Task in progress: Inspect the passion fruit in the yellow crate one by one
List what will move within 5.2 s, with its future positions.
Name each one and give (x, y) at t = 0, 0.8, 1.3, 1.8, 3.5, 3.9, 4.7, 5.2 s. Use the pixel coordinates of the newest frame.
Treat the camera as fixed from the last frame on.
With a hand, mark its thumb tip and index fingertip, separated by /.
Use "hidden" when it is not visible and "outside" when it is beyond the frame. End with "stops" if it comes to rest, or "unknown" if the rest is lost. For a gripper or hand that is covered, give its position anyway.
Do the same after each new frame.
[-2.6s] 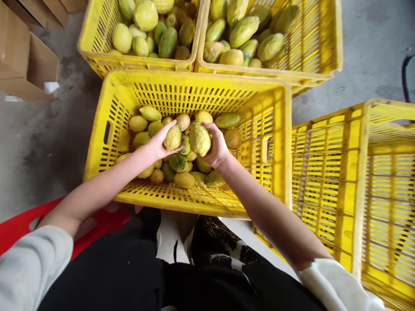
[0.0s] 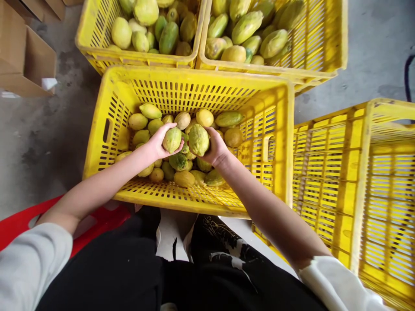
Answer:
large bumpy yellow-green fruit: (198, 140) (198, 142) (198, 142) (197, 144) (196, 147) (198, 147) (196, 135) (150, 13)
left hand: (178, 118)/(177, 126) (177, 121)/(177, 128) (174, 116)/(174, 125) (172, 119)/(176, 126) (179, 125)/(183, 129) (180, 122)/(178, 126) (175, 133)/(180, 131) (174, 132)/(177, 131)
right hand: (197, 119)/(190, 125) (196, 117)/(189, 126) (195, 117)/(191, 124) (193, 121)/(185, 124) (187, 128)/(182, 129) (190, 125)/(186, 129) (198, 121)/(194, 123) (165, 82)/(165, 55)

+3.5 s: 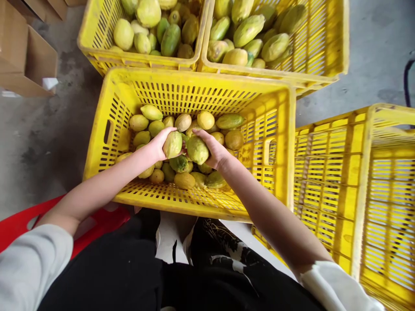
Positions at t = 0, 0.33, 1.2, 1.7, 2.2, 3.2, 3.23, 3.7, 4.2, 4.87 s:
small bumpy yellow-green fruit: (172, 144) (174, 143) (173, 145) (168, 144) outside (226, 28) stops
large bumpy yellow-green fruit: (197, 149) (199, 149) (197, 137) (152, 15) (154, 18) (156, 24) stops
pointed oval yellow fruit: (152, 112) (152, 112) (152, 112) (152, 112) (152, 112) (152, 112) (152, 112) (155, 111) (170, 111) (169, 131)
smooth round yellow fruit: (206, 120) (206, 120) (206, 120) (206, 120) (206, 120) (206, 120) (206, 120) (203, 130) (205, 134) (205, 142)
left hand: (180, 127)/(184, 131) (181, 124)/(179, 128) (176, 135)/(181, 133) (175, 134)/(178, 133) outside (169, 120)/(167, 113) (170, 119)/(167, 113) (160, 114)/(158, 104) (177, 113)/(174, 106) (176, 109)/(178, 118)
right hand: (188, 130)/(183, 131) (191, 128)/(187, 131) (199, 124)/(195, 125) (166, 84)/(167, 57) (186, 99)/(166, 97) (194, 131)/(193, 122) (194, 132)/(193, 122) (189, 126)/(197, 121) (195, 118)/(194, 123) (197, 120)/(196, 126)

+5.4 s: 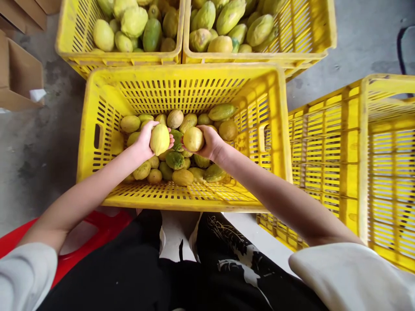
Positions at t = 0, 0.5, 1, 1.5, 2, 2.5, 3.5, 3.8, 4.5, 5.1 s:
pointed oval yellow fruit: (160, 139) (158, 141) (162, 148) (165, 151) (161, 145) (159, 142) (160, 142) (157, 137) stops
left hand: (161, 120)/(167, 125) (161, 116)/(165, 123) (169, 129)/(170, 133) (172, 129)/(172, 135) (164, 121)/(166, 129) (165, 123)/(165, 126) (167, 125)/(167, 129) (165, 117)/(162, 122) (158, 117)/(161, 120) (160, 119)/(162, 123)
right hand: (188, 120)/(188, 128) (188, 119)/(188, 128) (182, 125)/(183, 133) (182, 121)/(180, 131) (187, 124)/(184, 130) (195, 121)/(196, 126) (191, 115)/(189, 125) (187, 113)/(188, 123) (189, 116)/(188, 123) (193, 110)/(188, 123)

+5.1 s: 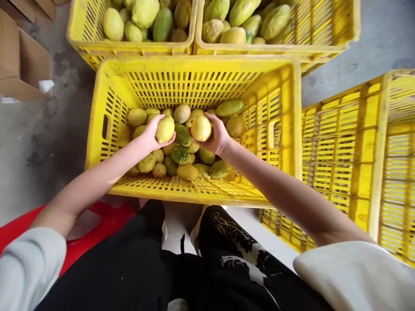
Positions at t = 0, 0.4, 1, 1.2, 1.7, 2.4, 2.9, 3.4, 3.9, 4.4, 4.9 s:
smooth round yellow fruit: (201, 129) (201, 132) (202, 130) (199, 132) (202, 133) (197, 135) (208, 121) (202, 129) stops
left hand: (167, 113)/(168, 117) (165, 114)/(169, 121) (162, 112)/(165, 117) (162, 117)/(168, 118) (171, 113)/(170, 120) (166, 122)/(173, 126) (167, 114)/(172, 121) (166, 117)/(173, 120) (163, 119)/(169, 122) (162, 110)/(169, 113) (165, 119)/(172, 117)
right hand: (201, 104)/(195, 118) (201, 108)/(196, 119) (202, 112)/(196, 121) (198, 110)/(195, 120) (200, 116)/(195, 122) (194, 122)/(190, 124) (210, 106)/(205, 110) (200, 112)/(198, 115) (203, 113)/(197, 117) (197, 106)/(196, 121) (202, 109)/(199, 121)

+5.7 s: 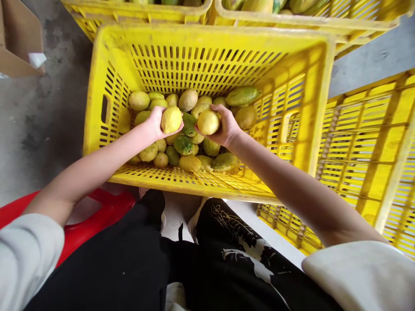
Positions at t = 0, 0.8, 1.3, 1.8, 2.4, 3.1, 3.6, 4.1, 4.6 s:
left hand: (170, 107)/(177, 103) (172, 109)/(175, 107) (181, 105)/(180, 109) (177, 105)/(179, 106) (184, 102)/(179, 103) (172, 101)/(182, 107) (173, 99)/(172, 104) (173, 104)/(177, 105) (176, 92)/(177, 104)
right hand: (205, 93)/(206, 106) (201, 94)/(199, 108) (201, 103)/(196, 109) (200, 98)/(198, 110) (200, 96)/(203, 108) (197, 99)/(202, 109) (203, 95)/(203, 110) (197, 96)/(203, 107) (207, 93)/(203, 108)

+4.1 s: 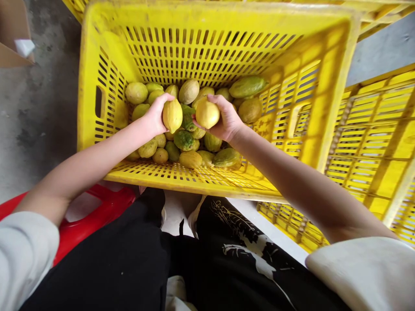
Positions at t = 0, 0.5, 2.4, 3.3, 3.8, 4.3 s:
pointed oval yellow fruit: (172, 115) (172, 115) hidden hidden (180, 109) (176, 107)
smooth round yellow fruit: (207, 114) (209, 112) hidden (219, 109) (219, 103) (218, 101)
left hand: (172, 96)/(177, 98) (175, 83)/(177, 96) unknown
right hand: (199, 87)/(205, 99) (209, 83)/(205, 101) unknown

